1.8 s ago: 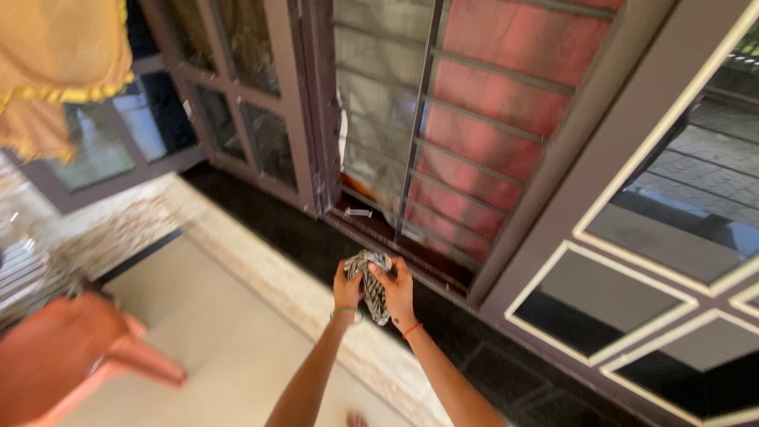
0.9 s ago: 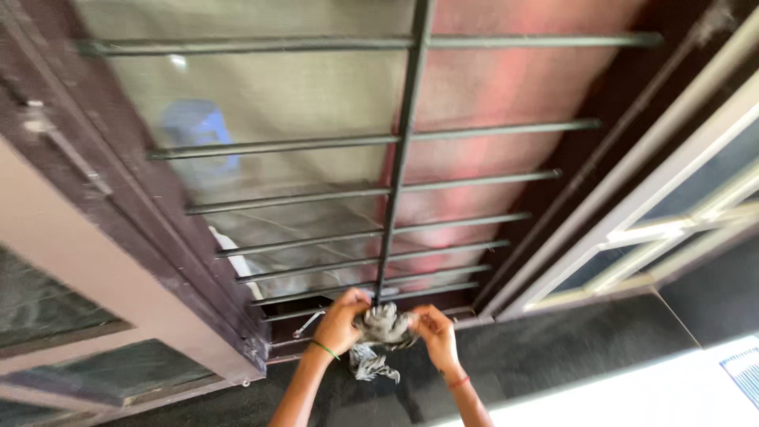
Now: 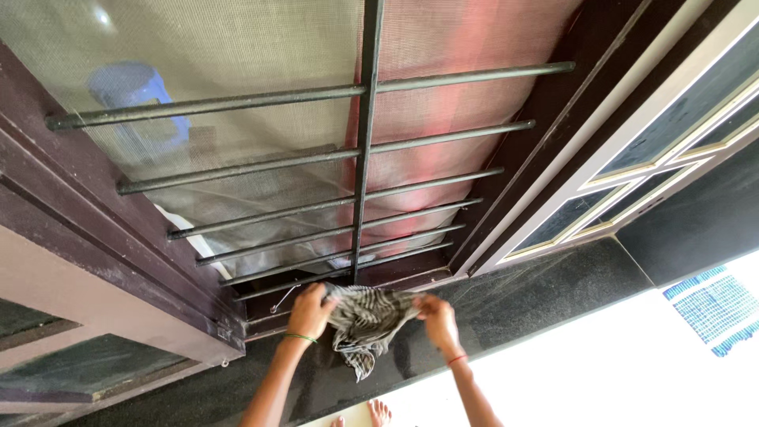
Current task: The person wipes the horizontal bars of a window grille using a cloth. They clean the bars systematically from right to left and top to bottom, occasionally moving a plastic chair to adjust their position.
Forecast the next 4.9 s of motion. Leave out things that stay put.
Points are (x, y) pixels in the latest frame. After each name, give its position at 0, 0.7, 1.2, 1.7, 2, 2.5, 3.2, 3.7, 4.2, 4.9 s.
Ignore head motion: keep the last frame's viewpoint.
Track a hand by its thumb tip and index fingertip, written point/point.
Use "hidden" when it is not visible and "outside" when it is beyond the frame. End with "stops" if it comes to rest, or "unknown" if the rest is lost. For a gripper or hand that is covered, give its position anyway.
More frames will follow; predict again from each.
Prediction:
grey checked cloth: (366, 323) (396, 314) (444, 287) (419, 294) (399, 323) (395, 233) (424, 234) (454, 219) (382, 233) (457, 220)
left hand: (338, 300)/(328, 295) (323, 293)/(317, 281) (366, 265)/(358, 274) (430, 301)/(419, 286) (416, 295)/(412, 290) (386, 223)/(374, 209) (364, 271)/(335, 243) (344, 262)/(319, 236) (340, 271)/(320, 234) (333, 268)/(325, 235)
right hand: (423, 304)/(416, 299) (478, 304)/(477, 298) (537, 269)/(541, 275) (429, 280)/(425, 273) (429, 306)/(431, 300) (408, 228)/(417, 215) (376, 228)/(375, 227) (441, 214)/(446, 203) (352, 234)/(349, 222) (428, 234)/(435, 224)

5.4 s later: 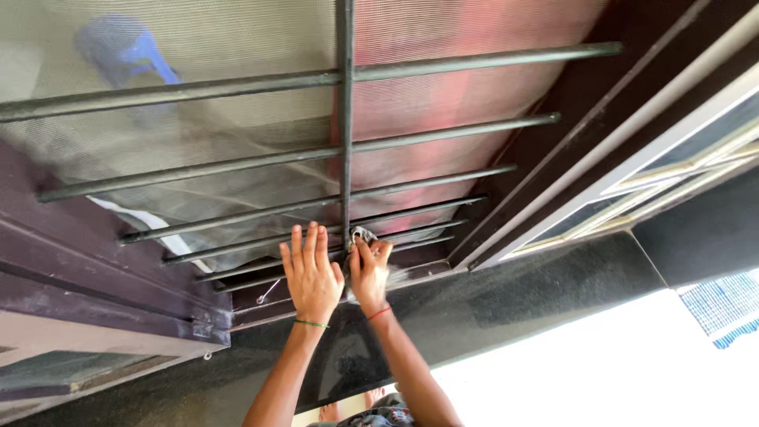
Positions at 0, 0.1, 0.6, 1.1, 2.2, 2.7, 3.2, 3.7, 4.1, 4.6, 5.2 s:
grey checked cloth: (369, 256) (364, 266) (442, 260) (435, 260) (425, 288) (393, 293) (425, 287) (383, 295) (385, 288) (422, 290) (363, 308)
right hand: (353, 254)/(356, 243) (370, 252)/(371, 243) (443, 251)/(451, 250) (445, 230)/(445, 225) (404, 262)/(413, 254) (396, 260)/(397, 256) (452, 256)/(458, 239) (356, 288)/(355, 263) (394, 275)/(403, 266) (431, 272)/(425, 254) (360, 281)/(358, 271)

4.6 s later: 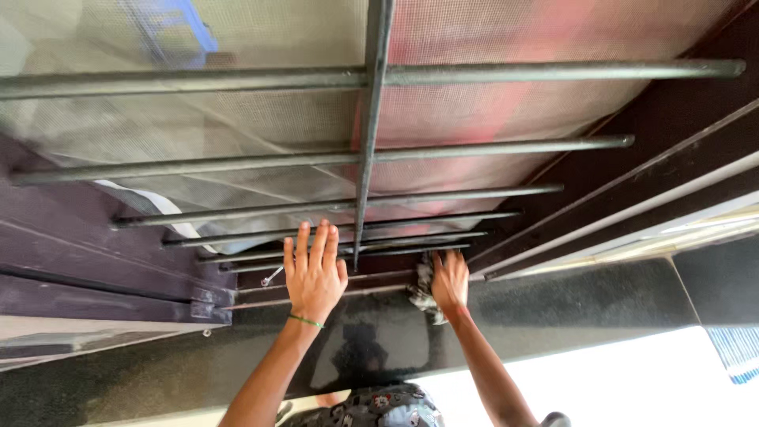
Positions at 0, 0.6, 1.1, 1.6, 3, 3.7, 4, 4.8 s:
grey checked cloth: (429, 286) (367, 299) (429, 306) (512, 244) (463, 300) (423, 331) (404, 347) outside
left hand: (338, 259)/(332, 227) (339, 257)/(332, 228) (337, 247)/(326, 223) (336, 240)/(325, 222) (343, 245)/(331, 221) (416, 359)/(393, 290) (410, 356)/(400, 341) outside
right hand: (440, 269)/(436, 249) (365, 271)/(364, 260) (450, 278)/(452, 269) (548, 211)/(575, 201) (436, 285)/(424, 259) (412, 313)/(413, 277) (424, 382)/(411, 345) outside

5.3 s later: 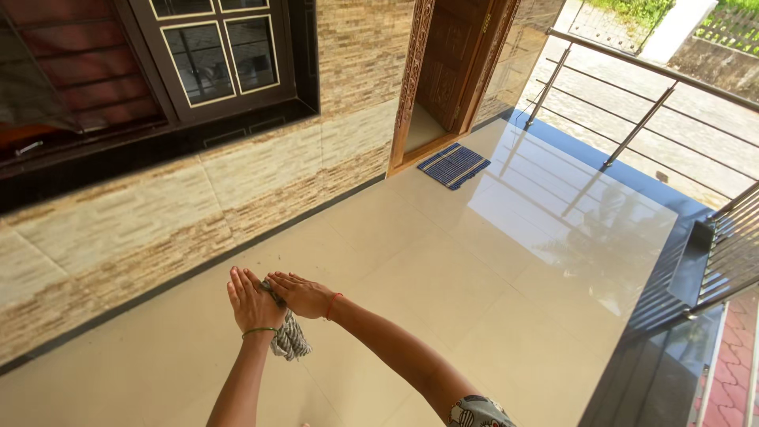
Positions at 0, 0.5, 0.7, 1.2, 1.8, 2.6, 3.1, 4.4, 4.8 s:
grey checked cloth: (285, 325) (311, 356) (325, 376) outside outside outside (226, 408) (52, 15) (138, 40)
left hand: (280, 292)/(245, 268) (301, 320)/(264, 301) (308, 351)/(284, 334) (367, 397)/(330, 373) outside/(360, 403) outside (222, 379)/(189, 383) (26, 83)/outside (4, 63)/outside
right hand: (287, 295)/(269, 278) (310, 329)/(292, 309) (315, 342)/(304, 315) (371, 392)/(356, 362) (399, 421)/(381, 391) outside (228, 369)/(191, 349) outside (117, 0)/(128, 2)

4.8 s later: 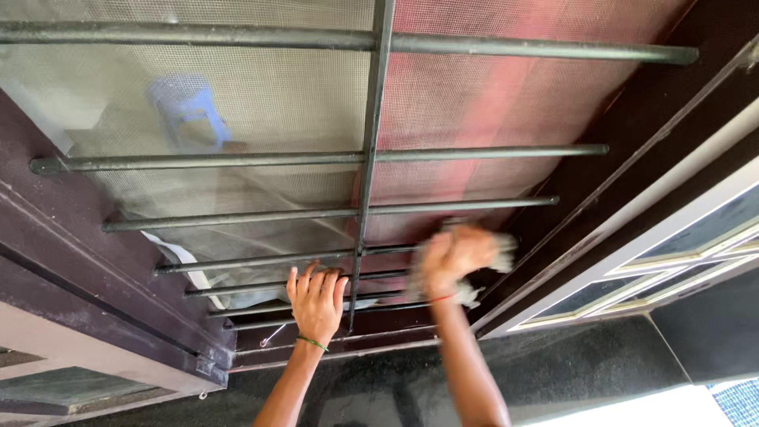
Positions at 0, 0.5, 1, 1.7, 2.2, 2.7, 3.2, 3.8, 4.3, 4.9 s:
grey checked cloth: (460, 263) (474, 250) (400, 340) (464, 282) (464, 286) (455, 281) (441, 279) (439, 272) (466, 268) (409, 270)
left hand: (345, 277)/(338, 270) (352, 283)/(343, 271) (399, 301)/(398, 295) (363, 278)/(357, 273) (369, 279)/(362, 275) (441, 290)/(431, 271) (414, 262)/(403, 241) (363, 261)/(353, 252) (366, 260)/(356, 253) (360, 256)/(352, 250)
right hand: (453, 220)/(462, 221) (483, 235)/(489, 232) (447, 311)/(454, 324) (441, 271)/(444, 271) (483, 229)/(484, 239) (475, 233)/(487, 222) (465, 233)/(473, 221) (442, 246)/(465, 230) (484, 240)/(495, 226) (437, 260)/(437, 231)

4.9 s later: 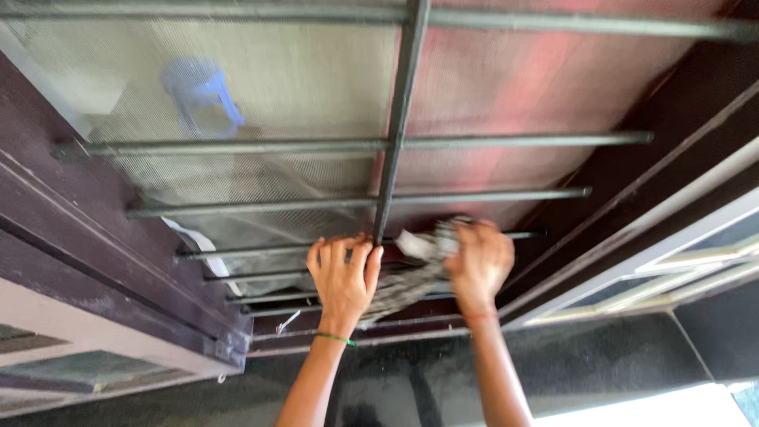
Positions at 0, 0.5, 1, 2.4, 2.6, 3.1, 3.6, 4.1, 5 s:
grey checked cloth: (427, 263) (439, 263) (406, 300) (406, 254) (393, 273) (469, 290) (452, 290) (483, 288) (397, 309)
right hand: (456, 253)/(459, 225) (417, 268)/(420, 231) (437, 325)/(445, 308) (388, 238)/(391, 227) (389, 280)/(386, 275) (458, 254)/(461, 251) (474, 247)/(494, 238) (499, 266)/(521, 248) (376, 305)/(377, 277)

